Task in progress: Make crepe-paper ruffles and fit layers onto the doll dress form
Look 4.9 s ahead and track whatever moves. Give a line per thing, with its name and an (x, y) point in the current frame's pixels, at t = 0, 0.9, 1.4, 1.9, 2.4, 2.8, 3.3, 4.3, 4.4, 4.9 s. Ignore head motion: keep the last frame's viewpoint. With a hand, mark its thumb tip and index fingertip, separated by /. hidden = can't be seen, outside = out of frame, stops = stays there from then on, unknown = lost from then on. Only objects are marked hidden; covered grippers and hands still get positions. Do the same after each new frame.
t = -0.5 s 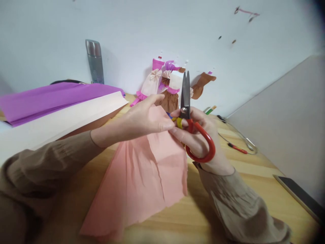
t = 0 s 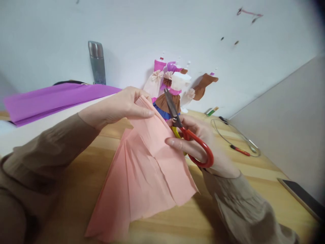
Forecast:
red and yellow handled scissors: (177, 122) (200, 149) (198, 147) (201, 141) (181, 127) (192, 120) (188, 119) (196, 115) (192, 116) (190, 117)
peach crepe paper sheet: (146, 169) (142, 164) (143, 165) (142, 164) (138, 171) (142, 171) (139, 173) (138, 176) (138, 176) (140, 174)
left hand: (157, 117)/(159, 116) (145, 107)/(138, 104) (144, 107)/(138, 104) (146, 109)/(139, 106) (159, 129)/(158, 127) (150, 130)/(149, 124) (167, 122)/(166, 108) (164, 126)/(152, 130) (164, 127)/(153, 130) (161, 137)/(153, 136)
right hand: (163, 141)/(169, 130) (231, 170)/(198, 165) (219, 164)/(196, 161) (204, 154)/(198, 144) (163, 138)/(170, 134) (172, 131)/(176, 124) (172, 127)/(175, 121) (174, 125)/(181, 116) (172, 127)/(178, 118) (175, 126)/(177, 121)

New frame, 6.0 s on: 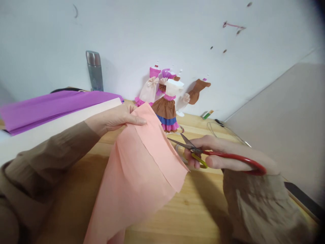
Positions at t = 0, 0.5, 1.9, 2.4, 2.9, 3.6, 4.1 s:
red and yellow handled scissors: (194, 150) (195, 147) (181, 141) (179, 140) (180, 139) (179, 137) (177, 137)
peach crepe paper sheet: (138, 173) (140, 172) (141, 176) (142, 175) (143, 175) (145, 175) (142, 175)
left hand: (148, 125)/(147, 124) (149, 125)/(148, 126) (154, 133)/(150, 134) (155, 131)/(155, 131) unknown
right hand: (206, 164)/(194, 168) (207, 160)/(196, 159) (187, 146)/(183, 154) (187, 143)/(179, 153) (186, 140)/(176, 148) (183, 138)/(177, 151) (182, 140)/(177, 154)

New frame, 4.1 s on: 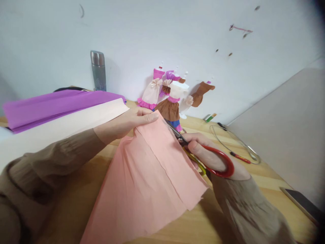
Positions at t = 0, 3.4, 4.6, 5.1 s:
peach crepe paper sheet: (145, 180) (138, 179) (145, 184) (144, 179)
left hand: (161, 116)/(161, 129) (164, 128)/(156, 135) (158, 128)/(161, 123) unknown
right hand: (188, 144)/(181, 158) (188, 155)/(179, 154) (172, 150)/(166, 134) (172, 150)/(170, 143)

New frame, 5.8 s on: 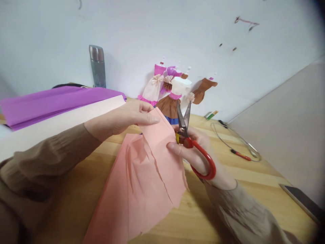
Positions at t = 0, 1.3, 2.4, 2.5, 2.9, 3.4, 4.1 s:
red and yellow handled scissors: (183, 132) (189, 149) (186, 143) (186, 143) (185, 142) (185, 141) (182, 142)
left hand: (158, 124)/(156, 124) (151, 120)/(146, 118) (153, 114)/(152, 112) (155, 115)/(159, 105) (153, 120)/(165, 96) (152, 121)/(165, 94) (156, 128)/(171, 103)
right hand: (167, 143)/(167, 135) (207, 164)/(177, 157) (205, 147)/(185, 160) (205, 147)/(189, 164) (199, 144)/(184, 160) (202, 144)/(180, 156) (208, 144)/(179, 161)

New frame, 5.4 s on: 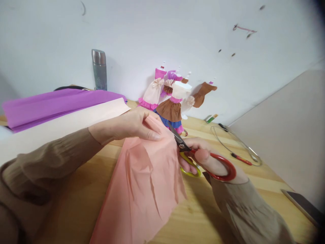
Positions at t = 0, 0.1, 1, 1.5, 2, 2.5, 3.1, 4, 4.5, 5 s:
red and yellow handled scissors: (182, 146) (182, 145) (182, 146) (179, 148) (183, 146) (181, 149) (180, 146) (182, 139) (168, 150) (147, 170)
peach crepe paper sheet: (143, 183) (143, 183) (142, 185) (141, 187) (143, 185) (141, 186) (141, 186) (142, 187) (110, 133) (93, 104)
left hand: (162, 140)/(162, 136) (162, 139)/(165, 136) (161, 145)/(165, 143) (157, 144)/(160, 142) (165, 131)/(159, 135) (164, 140)/(156, 141) (161, 139)/(159, 141) (158, 141)/(150, 142) unknown
right hand: (204, 155)/(182, 164) (200, 154)/(180, 160) (200, 156)/(180, 164) (200, 157)/(175, 162) (201, 154)/(178, 163) (199, 157)/(175, 164) (198, 155)/(177, 161) (196, 145)/(177, 152) (165, 163)/(167, 162) (147, 181)/(149, 168)

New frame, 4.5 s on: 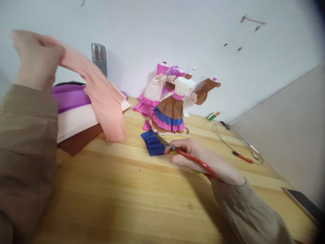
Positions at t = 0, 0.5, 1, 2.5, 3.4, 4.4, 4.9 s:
red and yellow handled scissors: (171, 147) (149, 167) (143, 172) (135, 163) stops
peach crepe paper sheet: (111, 130) (94, 100) (103, 105) (99, 94) (99, 94) (99, 92) (100, 95)
long peach crepe paper strip: hidden hidden hidden (131, 147) (127, 162) (119, 189) (119, 189)
small magenta crepe paper piece: (147, 126) (147, 126) (147, 126) (147, 126) (128, 129) (139, 132) (137, 135)
right hand: (167, 161)/(168, 160) (148, 178)/(150, 165) (143, 184)/(141, 168) (147, 151)/(146, 154) (139, 134)/(132, 133) (149, 121)/(144, 120) (145, 127)/(138, 126)

